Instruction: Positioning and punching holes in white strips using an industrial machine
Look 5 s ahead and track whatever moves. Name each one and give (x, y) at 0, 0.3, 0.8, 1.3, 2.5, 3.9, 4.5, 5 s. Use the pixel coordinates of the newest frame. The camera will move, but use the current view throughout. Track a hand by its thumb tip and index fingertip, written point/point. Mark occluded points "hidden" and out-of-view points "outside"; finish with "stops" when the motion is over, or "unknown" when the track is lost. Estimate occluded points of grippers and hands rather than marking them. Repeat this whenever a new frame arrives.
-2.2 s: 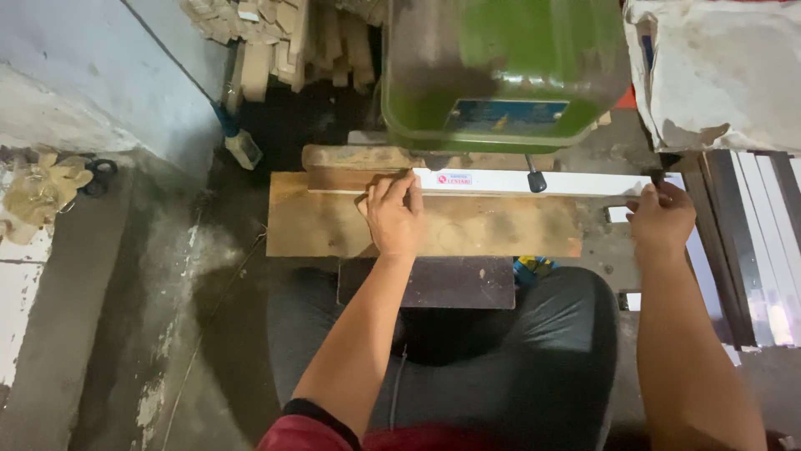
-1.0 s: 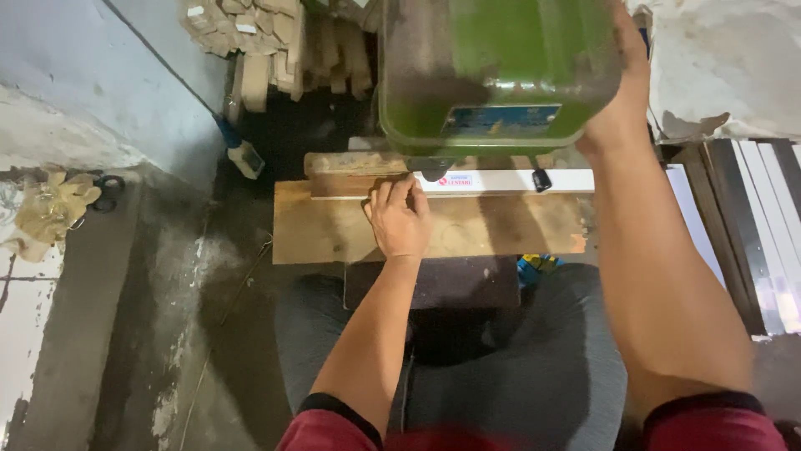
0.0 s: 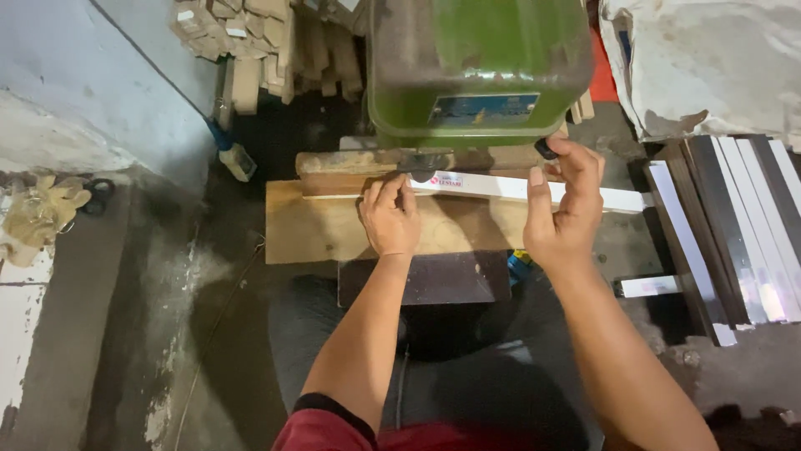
white-faced wooden strip with red logo: (526, 190) (523, 189) (524, 185) (524, 186) (370, 184) stops
drill press feed handle with black knobs: (547, 148) (547, 148) (552, 122) (532, 152) (508, 164) (525, 150) (545, 137) (549, 147)
left hand: (407, 184)/(406, 180) (407, 183)/(406, 183) (405, 189)/(409, 185) (405, 191)/(409, 187) (247, 198)/(240, 192) (401, 192)/(404, 184) (401, 196)/(400, 180) (403, 192)/(397, 174)
right hand: (539, 173)/(554, 147) (546, 165)/(552, 146) (571, 85)/(572, 54) (515, 147)/(522, 133) (489, 189)/(490, 185) (473, 87)/(468, 99) (581, 95)/(584, 46) (543, 176)/(557, 144)

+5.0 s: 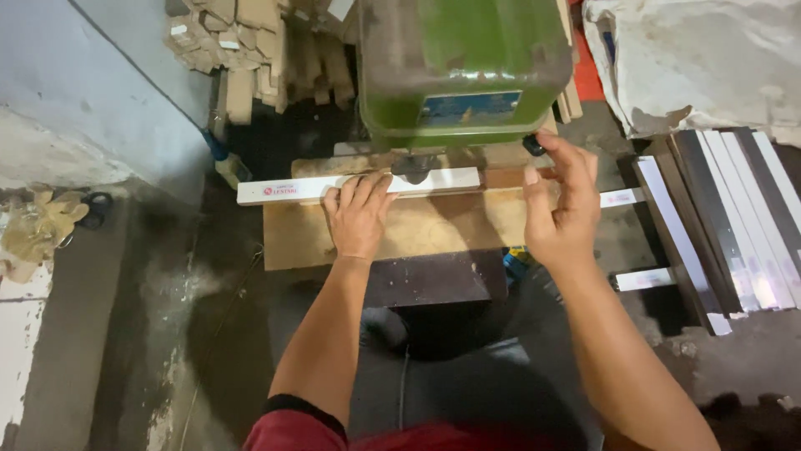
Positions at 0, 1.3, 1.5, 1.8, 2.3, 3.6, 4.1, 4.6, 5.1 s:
white-faced wooden strip with red logo: (359, 185) (362, 186) (361, 185) (362, 186) (343, 188) (313, 191) stops
drill press feed handle with black knobs: (534, 144) (529, 131) (530, 141) (513, 167) (504, 165) (497, 166) (522, 159) (546, 130) (534, 144)
left hand: (397, 195)/(390, 177) (394, 196)/(390, 181) (394, 194)/(390, 182) (393, 197)/(390, 181) (241, 194)/(214, 193) (403, 201)/(403, 184) (396, 209)/(402, 183) stops
right hand: (530, 171)/(542, 140) (556, 40)/(552, 46) (512, 48)/(512, 27) (523, 160)/(507, 172) (463, 190)/(463, 188) (498, 170)/(493, 178) (519, 17)/(515, 21) (541, 146)/(548, 113) (532, 168)/(534, 142)

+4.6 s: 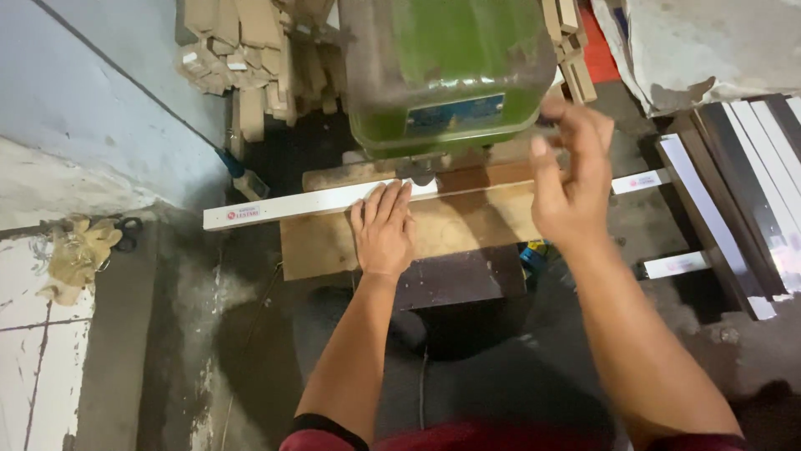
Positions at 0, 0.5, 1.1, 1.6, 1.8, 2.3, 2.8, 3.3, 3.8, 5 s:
white-faced wooden strip with red logo: (322, 202) (321, 200) (320, 200) (323, 201) (321, 200) (322, 199) (382, 204) (490, 181) (492, 174) (497, 172)
drill press feed handle with black knobs: (546, 123) (534, 138) (537, 130) (510, 164) (534, 137) (519, 163) (519, 163) (519, 163) (519, 163) (529, 152)
left hand: (404, 212)/(409, 184) (405, 213)/(410, 183) (404, 215)/(410, 184) (406, 219)/(410, 188) (404, 214)/(411, 186) (320, 191)/(304, 179) (291, 218)/(261, 223) (407, 198)/(394, 187) (409, 187)/(405, 177) (409, 192)/(404, 178)
right hand: (540, 140)/(544, 106) (534, 163)/(533, 137) (536, 152)/(538, 126) (533, 28)/(531, 15) (517, 46)/(513, 65) (472, 196)/(464, 188) (493, 189)/(502, 194) (619, 157)/(623, 159) (606, 143)/(623, 139) (525, 166)/(519, 149)

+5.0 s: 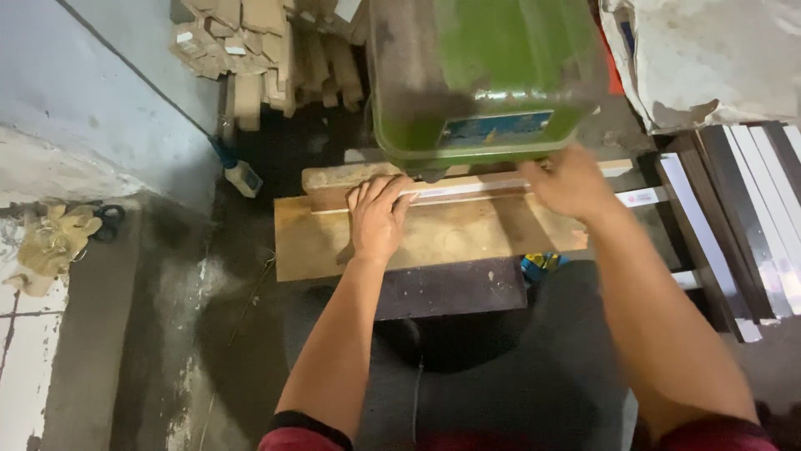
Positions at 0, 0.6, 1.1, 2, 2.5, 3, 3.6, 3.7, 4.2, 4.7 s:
white-faced wooden strip with red logo: (507, 183) (420, 193) (345, 194) (350, 194) (350, 195) (350, 193) (437, 312) (465, 336) (782, 354) outside
drill press feed handle with black knobs: (541, 164) (529, 176) (529, 176) (533, 176) (539, 169) (537, 178) stops
left hand: (414, 197)/(410, 182) (327, 205)/(318, 188) (394, 203)/(392, 176) (415, 195)/(415, 180) (414, 195)/(413, 180) (413, 197)/(414, 176) (498, 348)/(508, 332) (547, 406)/(560, 384) outside outside
right hand: (537, 179)/(530, 160) (550, 198)/(550, 181) (459, 196)/(462, 178) (540, 184)/(533, 180) (515, 157)/(515, 156) (587, 219)/(566, 212) outside/(651, 402) outside outside outside

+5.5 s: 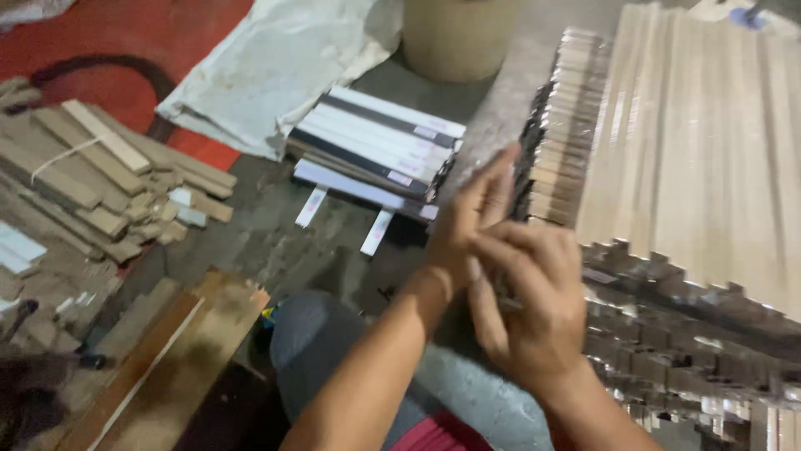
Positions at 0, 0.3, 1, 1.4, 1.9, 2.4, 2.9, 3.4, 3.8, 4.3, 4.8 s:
white-faced wooden strip with red logo: (364, 189) (364, 189) (369, 192) (345, 210) (333, 219) (300, 211) (201, 337) (140, 376) (132, 387) (130, 386) (114, 393)
pair of white and bare wooden strips: hidden hidden (356, 194) (343, 199) (332, 203) (315, 221) stops
left hand: (510, 176)/(515, 141) (367, 205)/(373, 197) (375, 227)/(379, 229) (385, 238)/(378, 240) (366, 233)/(362, 236) (284, 306)/(281, 280) outside outside outside outside outside
right hand: (471, 265)/(469, 239) (411, 226)/(412, 219) (429, 209)/(439, 217) (392, 251)/(406, 257) (386, 248)/(388, 254) (321, 231)/(323, 223) (228, 273)/(257, 242) (194, 289)/(206, 276) (189, 296)/(199, 290) (186, 295)/(194, 288) (119, 325)/(134, 320)

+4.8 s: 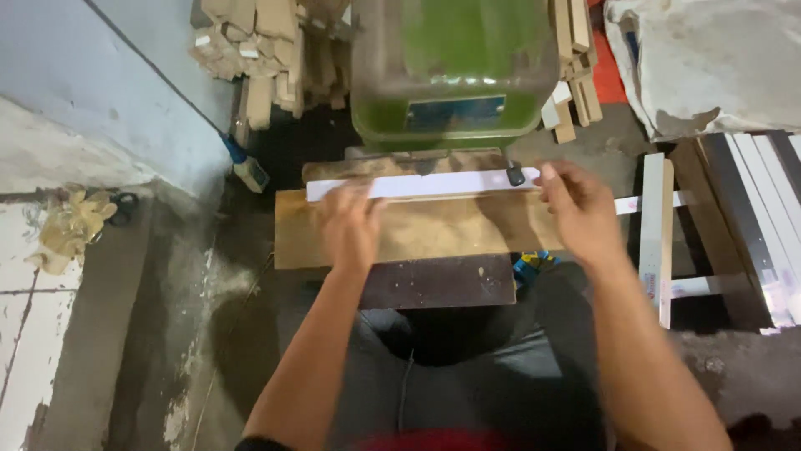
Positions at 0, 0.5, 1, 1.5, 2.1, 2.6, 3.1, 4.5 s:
white-faced wooden strip with red logo: (424, 184) (421, 185) (419, 185) (421, 186) (421, 185) (424, 185) (423, 184) (477, 182)
drill press feed handle with black knobs: (514, 172) (535, 156) (519, 167) (540, 140) (534, 148) (533, 134) (541, 143) (523, 165)
left hand: (385, 202)/(372, 184) (409, 197)/(410, 186) (409, 200)/(410, 186) (410, 200)/(410, 188) (411, 197)/(407, 185) (407, 197)/(408, 186) (409, 199)/(410, 186) (362, 195)/(360, 189)
right hand: (544, 170)/(538, 173) (518, 150)/(512, 132) (556, 9)/(527, 6) (543, 161)/(547, 133) (536, 170)/(538, 148) (555, 109)/(564, 88) (533, 76)/(526, 75) (597, 180)/(598, 180)

